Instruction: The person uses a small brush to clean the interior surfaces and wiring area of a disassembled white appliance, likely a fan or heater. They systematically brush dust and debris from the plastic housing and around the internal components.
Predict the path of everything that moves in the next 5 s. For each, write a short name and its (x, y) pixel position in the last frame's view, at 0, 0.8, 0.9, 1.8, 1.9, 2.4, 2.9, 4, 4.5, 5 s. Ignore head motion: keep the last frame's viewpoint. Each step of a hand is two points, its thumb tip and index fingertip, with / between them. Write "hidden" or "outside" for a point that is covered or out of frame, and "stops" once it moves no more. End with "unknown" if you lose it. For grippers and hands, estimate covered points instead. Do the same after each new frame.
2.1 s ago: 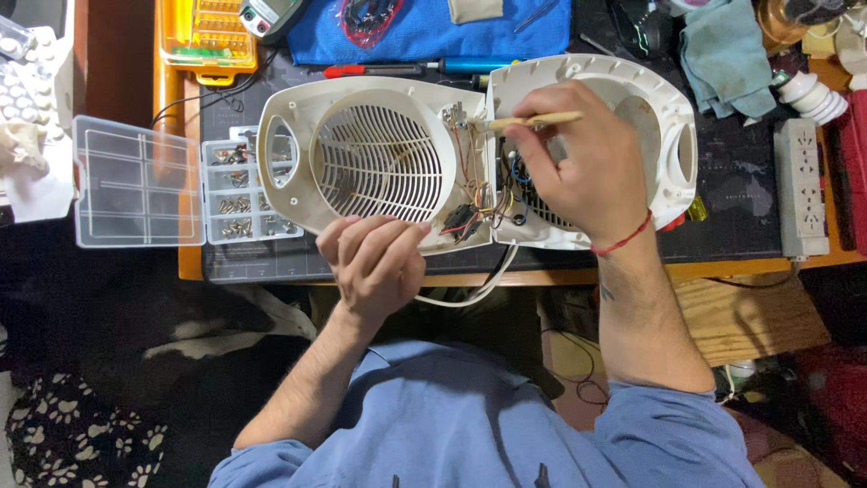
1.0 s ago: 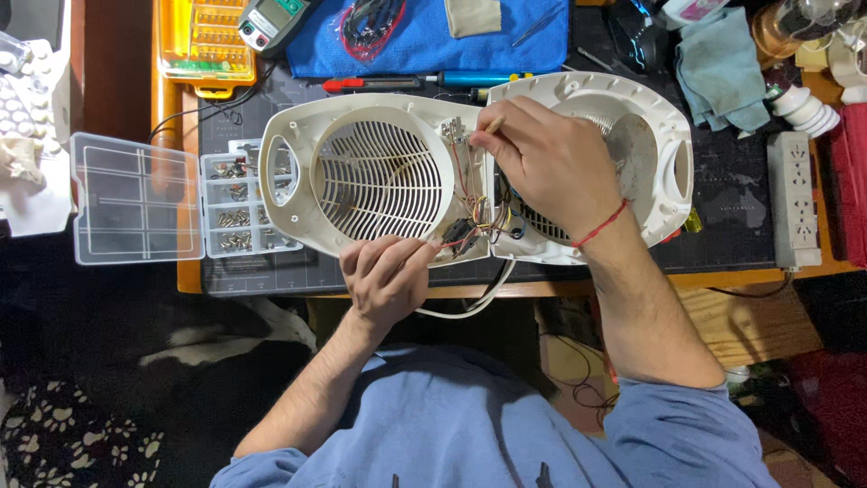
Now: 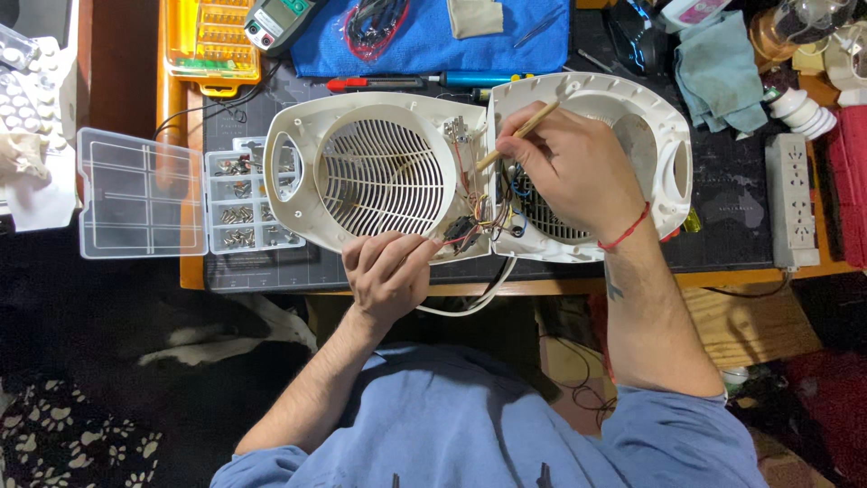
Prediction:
wooden-handled paintbrush: (516, 136) (508, 151) (507, 151) (512, 154) (512, 154) (508, 157) (559, 147) (592, 224) (562, 262) (563, 280)
left hand: (415, 249)/(438, 246) (413, 249)/(438, 246) (412, 248)/(437, 247) (412, 249)/(437, 246) (411, 249)/(438, 246) (413, 250)/(438, 245) (411, 251)/(440, 244) (398, 269)/(425, 257) (446, 340)/(440, 303) (430, 311)/(423, 307)
right hand: (501, 134)/(499, 137) (496, 152)/(497, 154) (497, 154)/(496, 156) (497, 153)/(498, 155) (497, 153)/(498, 155) (494, 160)/(493, 159) (544, 142)/(543, 144) (653, 201)/(623, 197) (628, 246)/(599, 235) (580, 282)/(559, 257)

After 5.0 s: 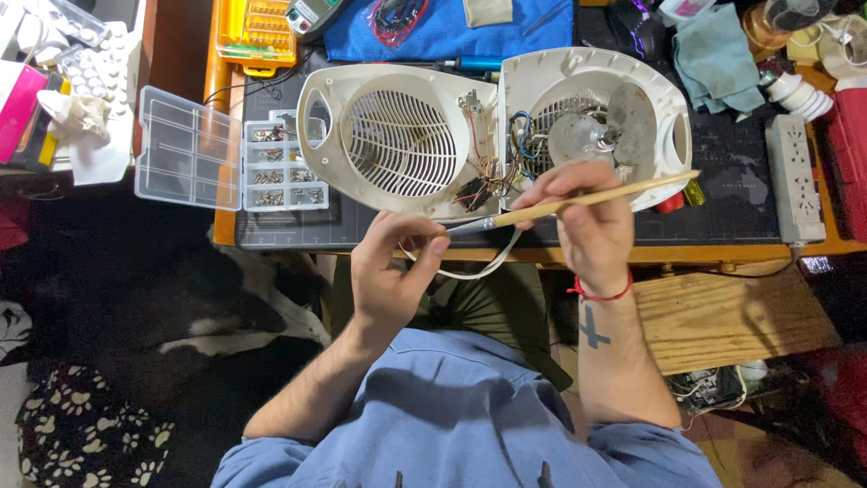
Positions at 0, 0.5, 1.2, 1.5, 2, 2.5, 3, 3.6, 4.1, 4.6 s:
wooden-handled paintbrush: (566, 205) (574, 203) (583, 210) (584, 212) (597, 206) (601, 206) (598, 208) (591, 210) (593, 213) (513, 230)
left hand: (444, 235)/(437, 230) (449, 230)/(445, 224) (452, 240)/(450, 237) (453, 243)/(449, 240) (437, 236)/(432, 235) (430, 241)/(445, 243) (432, 242)/(435, 239) (446, 244)/(444, 243) (434, 230)/(430, 227) (412, 195)/(427, 185)
right hand: (581, 200)/(563, 187) (533, 215)/(519, 205) (543, 223)/(531, 213) (544, 225)/(531, 215) (562, 219)/(547, 211) (564, 221)/(551, 210) (557, 224)/(544, 213) (544, 228)/(532, 219) (533, 235)/(535, 220) (475, 240)/(471, 230)

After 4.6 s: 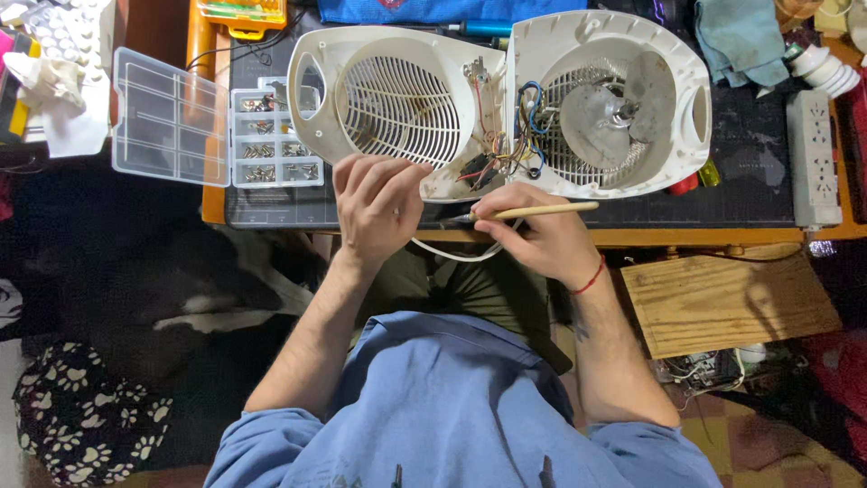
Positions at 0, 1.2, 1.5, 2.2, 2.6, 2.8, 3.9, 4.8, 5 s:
wooden-handled paintbrush: (522, 213) (565, 194) (595, 199) (606, 213) (608, 208) (608, 208) (597, 213) (628, 202) (630, 198)
left hand: (414, 174)/(430, 163) (409, 188)/(428, 183) (427, 210)/(438, 205) (445, 229)/(444, 227) (425, 232)/(437, 234) (422, 231)/(434, 228) (461, 235)/(455, 229) (446, 229)/(443, 226) (455, 230)/(452, 223)
right hand: (481, 223)/(477, 212) (501, 219)/(510, 207) (535, 210)/(548, 196) (538, 229)/(554, 213) (542, 222)/(560, 209) (543, 219)/(561, 206) (535, 231)/(547, 215) (580, 212)/(575, 198) (647, 204)/(585, 194)

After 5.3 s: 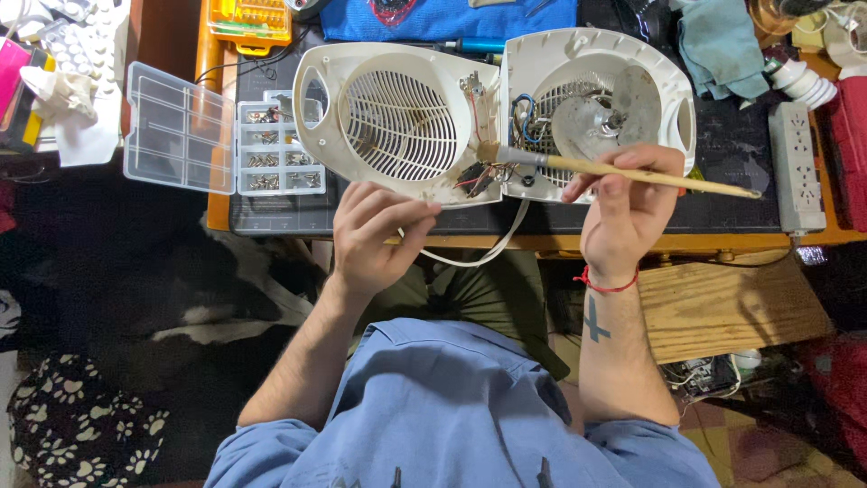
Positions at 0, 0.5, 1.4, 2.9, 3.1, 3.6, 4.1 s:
wooden-handled paintbrush: (618, 172) (608, 128) (542, 70) (513, 82) (515, 86) (515, 91) (522, 91)
left hand: (437, 216)/(440, 206) (428, 179)/(441, 168) (403, 185)/(421, 171) (399, 191)/(423, 177) stops
right hand: (618, 173)/(624, 164) (613, 124)/(619, 115) (539, 64)/(541, 66) (510, 66)/(515, 80) (518, 66)/(519, 85) (514, 71)/(517, 88) (522, 70)/(523, 88)

